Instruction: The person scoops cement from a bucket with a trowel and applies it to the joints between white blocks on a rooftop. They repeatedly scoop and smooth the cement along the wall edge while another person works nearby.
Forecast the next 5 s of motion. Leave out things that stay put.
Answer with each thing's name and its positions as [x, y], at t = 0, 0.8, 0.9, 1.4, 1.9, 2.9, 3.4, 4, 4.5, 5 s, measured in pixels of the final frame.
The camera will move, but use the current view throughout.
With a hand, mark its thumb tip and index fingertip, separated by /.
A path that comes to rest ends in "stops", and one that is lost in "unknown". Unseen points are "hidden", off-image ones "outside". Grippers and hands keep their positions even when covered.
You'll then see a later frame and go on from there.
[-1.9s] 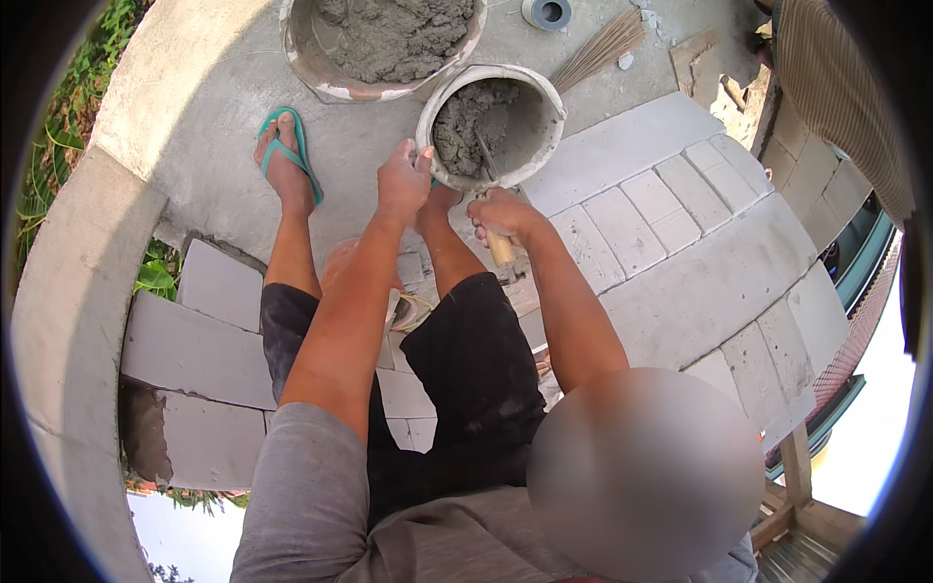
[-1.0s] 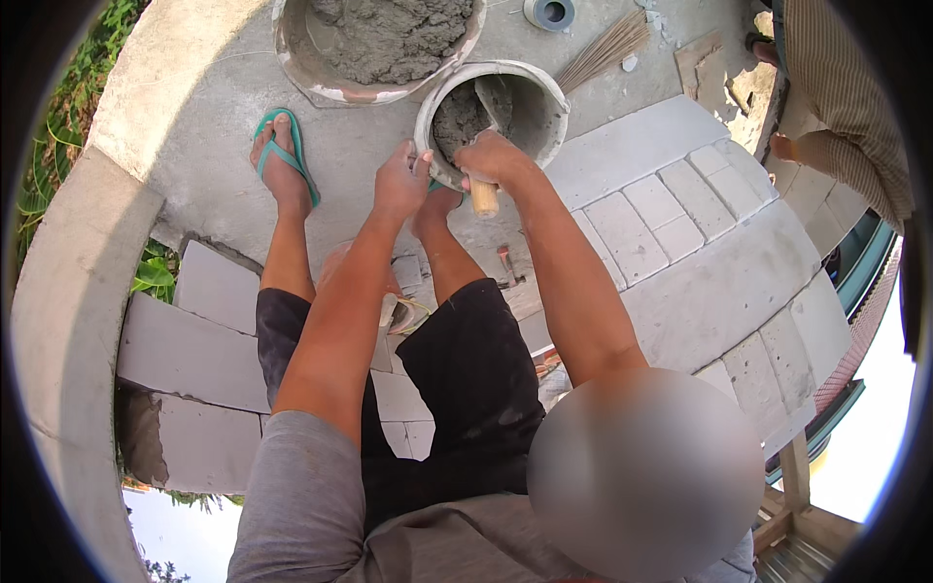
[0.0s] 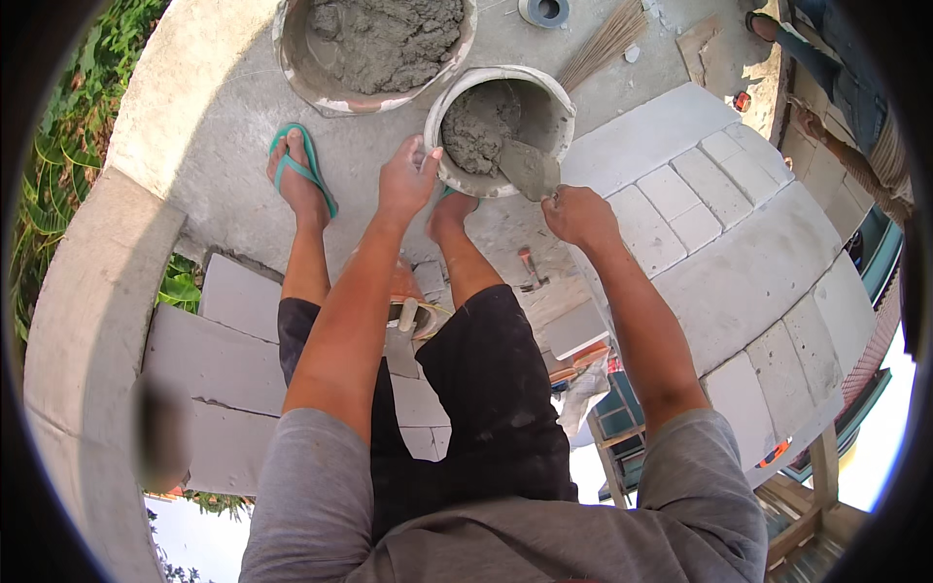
wooden-handled trowel: [536, 176] [524, 156] [531, 145] [496, 151] [504, 163] [523, 124] [517, 181] [523, 190] [488, 169] [503, 177]
small white cement bucket: [499, 131] [493, 130] [506, 128] [504, 128] [504, 131] [499, 129] [501, 132] [501, 132] [522, 151] [514, 146]
left hand: [442, 150]/[428, 141] [439, 154]/[427, 156] [443, 153]/[431, 153] [446, 151]/[431, 151] [445, 152]/[429, 156] [445, 151]/[428, 152] [441, 154]/[425, 149] [445, 156]/[439, 113] [467, 185]/[463, 141] [453, 167]/[444, 124]
right hand: [548, 196]/[561, 201] [541, 176]/[541, 197] [526, 175]/[534, 183] [513, 171]/[520, 186] [517, 176]/[524, 194] [531, 120]/[527, 131] [540, 203]/[551, 214] [538, 234]/[539, 223] [496, 194]/[501, 182] [499, 205]/[499, 197]

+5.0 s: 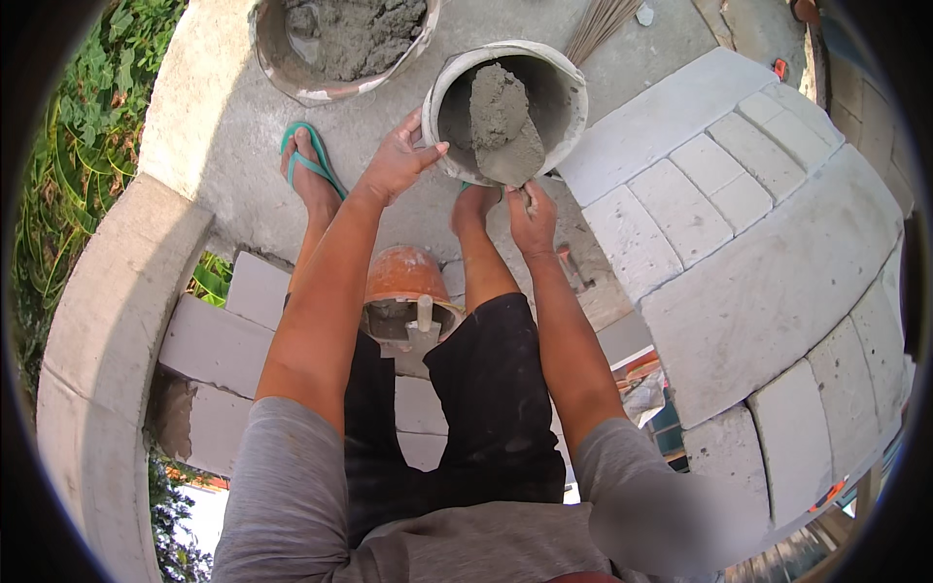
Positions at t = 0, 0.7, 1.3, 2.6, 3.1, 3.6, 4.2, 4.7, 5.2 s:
wooden-handled trowel: [513, 157] [501, 272] [246, 448] [200, 389] [188, 410] [180, 398] [186, 418] [199, 449] [208, 424]
small white cement bucket: [506, 114] [475, 115] stops
left hand: [449, 147]/[440, 105] [318, 361]/[298, 321] [312, 440]/[296, 416] [293, 470]/[266, 464] [296, 471]/[268, 463] stops
right hand: [511, 188]/[512, 180] [517, 328]/[518, 323] [301, 471]/[282, 433] [219, 406]/[209, 379] [207, 427]/[206, 407] [200, 415]/[201, 398] [214, 441]/[217, 424] [232, 474]/[232, 457] [231, 441]/[236, 427]

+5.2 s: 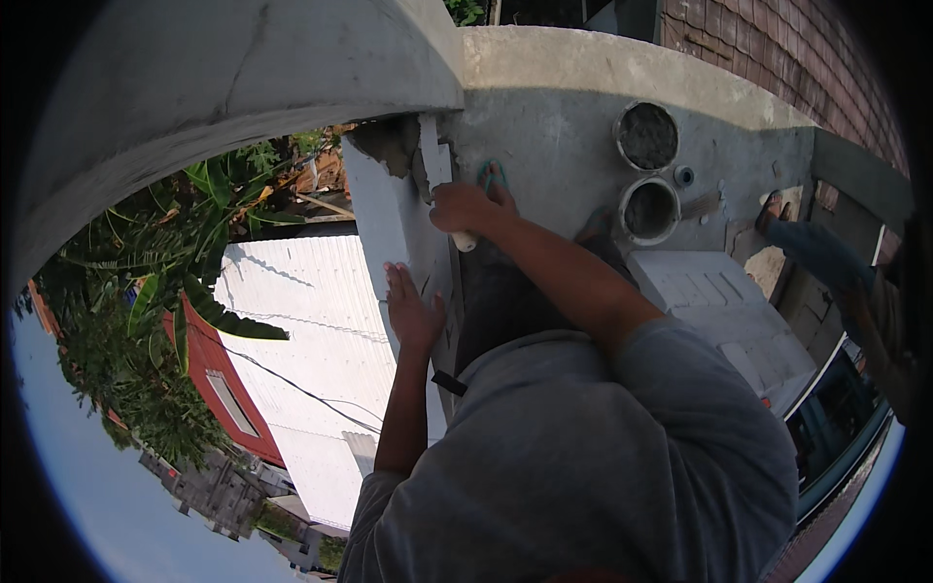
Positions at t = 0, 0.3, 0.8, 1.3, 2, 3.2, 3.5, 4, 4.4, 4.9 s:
wooden-handled trowel: [424, 185] [460, 206] [650, 245] [633, 234] [627, 226] [615, 223] [530, 195] [424, 132] [404, 144] [399, 159]
left hand: [436, 295]/[397, 266] [434, 296]/[396, 268] [566, 230]/[559, 211] [630, 191]/[626, 182] [634, 202]/[630, 193] [529, 222]/[525, 209] [399, 254]/[380, 239] [411, 246]/[381, 229] stops
right hand: [437, 213]/[447, 212] [501, 235]/[494, 210] [656, 267]/[655, 270] [640, 252]/[637, 256] [629, 240]/[627, 242] [624, 253]/[621, 245] [562, 228]/[557, 209] [465, 162]/[467, 151] [434, 168]/[447, 157] [419, 180]/[432, 173]

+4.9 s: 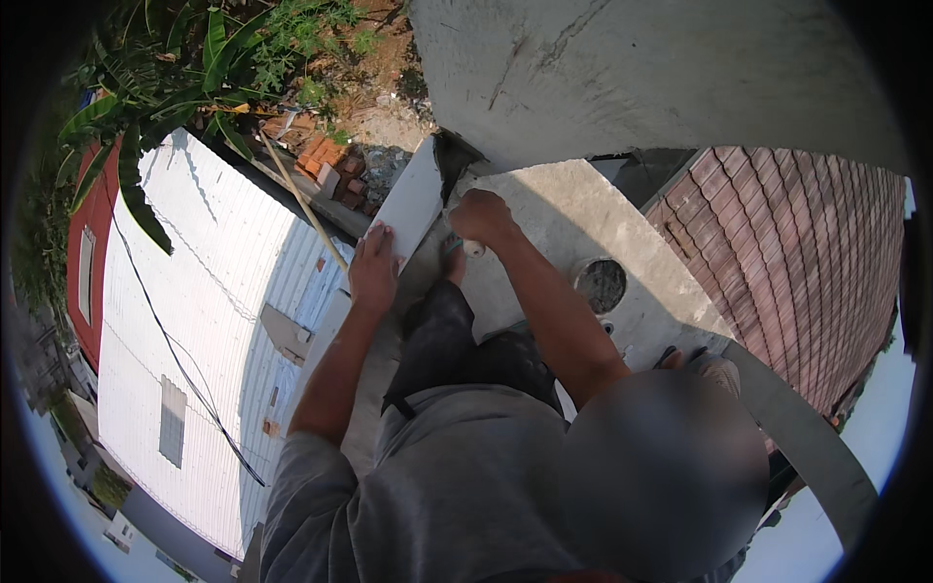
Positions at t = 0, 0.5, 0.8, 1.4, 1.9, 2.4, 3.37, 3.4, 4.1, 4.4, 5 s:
wooden-handled trowel: [452, 187] [454, 199] [450, 215] [567, 340] [562, 364] [545, 347] [561, 363] [563, 366] [533, 303] [489, 223] [461, 176]
left hand: [397, 260]/[389, 230] [393, 256]/[385, 228] [390, 256]/[384, 227] [453, 291]/[448, 262] [555, 315]/[548, 300] [555, 326]/[550, 320] [554, 305]/[548, 291] [551, 305]/[544, 291] [425, 265]/[420, 249] [412, 255]/[401, 229] [424, 266]/[408, 233]
right hand: [457, 215]/[465, 216] [441, 237]/[449, 237] [436, 265]/[449, 261] [554, 374]/[547, 363] [566, 381]/[562, 383] [546, 362]/[544, 363] [552, 372]/[554, 372] [555, 375]/[556, 375] [546, 337]/[547, 324] [508, 264]/[511, 255] [479, 207]/[481, 206]

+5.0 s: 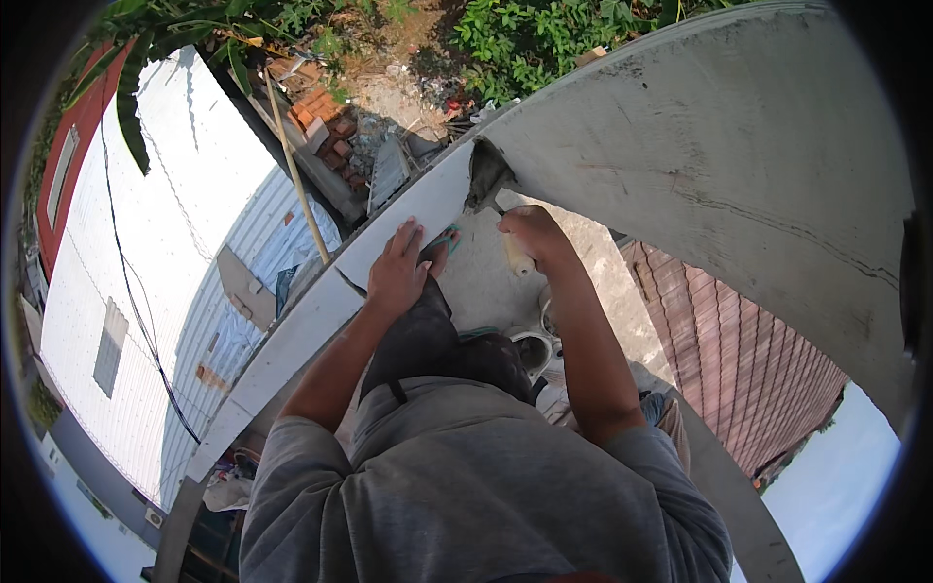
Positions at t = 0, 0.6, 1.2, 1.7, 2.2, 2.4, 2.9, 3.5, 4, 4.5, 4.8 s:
wooden-handled trowel: [488, 189] [495, 196] [506, 230] [500, 212] [495, 208] [500, 216] [498, 204] [486, 234] [476, 233] [466, 234] [461, 247]
left hand: [425, 266]/[419, 229] [423, 268]/[419, 231] [434, 270]/[426, 229] [439, 267]/[432, 225] [456, 258]/[456, 215] [465, 248]/[466, 210] [472, 228]/[479, 188] [442, 224]/[451, 187] stops
right hand: [499, 225]/[498, 224] [498, 235]/[498, 231] [530, 293]/[537, 266] [526, 250]/[530, 235] [520, 227]/[522, 230] [524, 235]/[525, 238] [520, 222]/[520, 226] [501, 262]/[496, 268] [483, 240]/[475, 248] [465, 251]/[460, 252] [465, 265]/[459, 269]

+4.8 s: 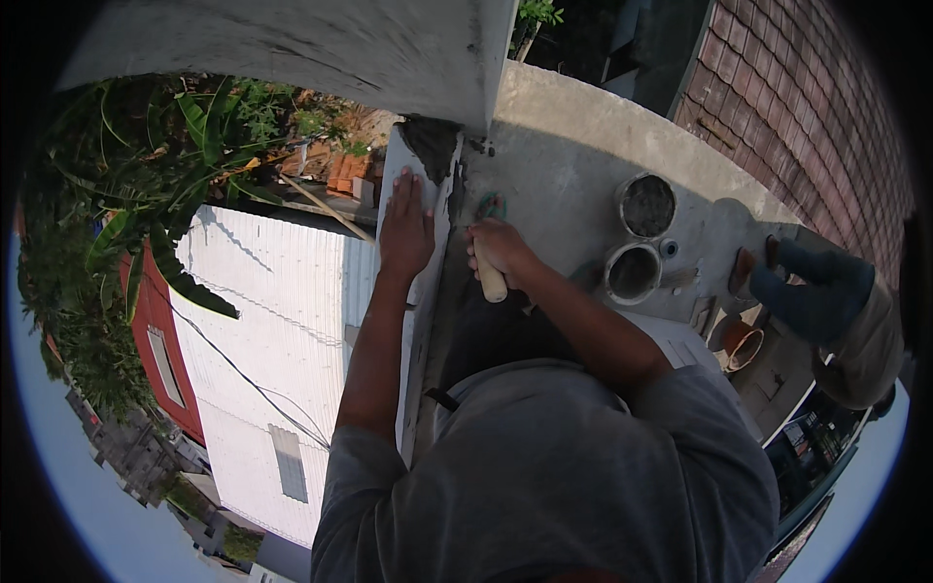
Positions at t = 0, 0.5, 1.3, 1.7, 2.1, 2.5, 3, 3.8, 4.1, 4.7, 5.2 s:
wooden-handled trowel: [458, 216] [438, 242] [623, 299] [635, 269] [639, 304] [655, 277] [677, 251] [676, 271] [639, 256] [660, 278] [595, 236]
small white cement bucket: [633, 273] [633, 273] [633, 273] [636, 271] [643, 281] [685, 286] [711, 246] [705, 253] [697, 301] [640, 288] [554, 256]
left hand: [427, 210]/[416, 177] [414, 211]/[412, 178] [569, 262]/[560, 248] [613, 258]/[607, 250] [611, 277]/[616, 250] [632, 271]/[645, 234] [632, 242]/[631, 216] [620, 259]/[615, 230] [613, 299]/[607, 230] [584, 306]/[578, 286] [544, 287]/[537, 275]
right hand: [472, 228]/[470, 235] [456, 267]/[460, 271] [616, 314]/[610, 325] [623, 284]/[623, 284] [625, 313]/[620, 318] [642, 313]/[643, 311] [658, 303]/[662, 290] [689, 320]/[691, 296] [658, 294]/[653, 269] [667, 315]/[663, 290] [621, 274]/[615, 259]

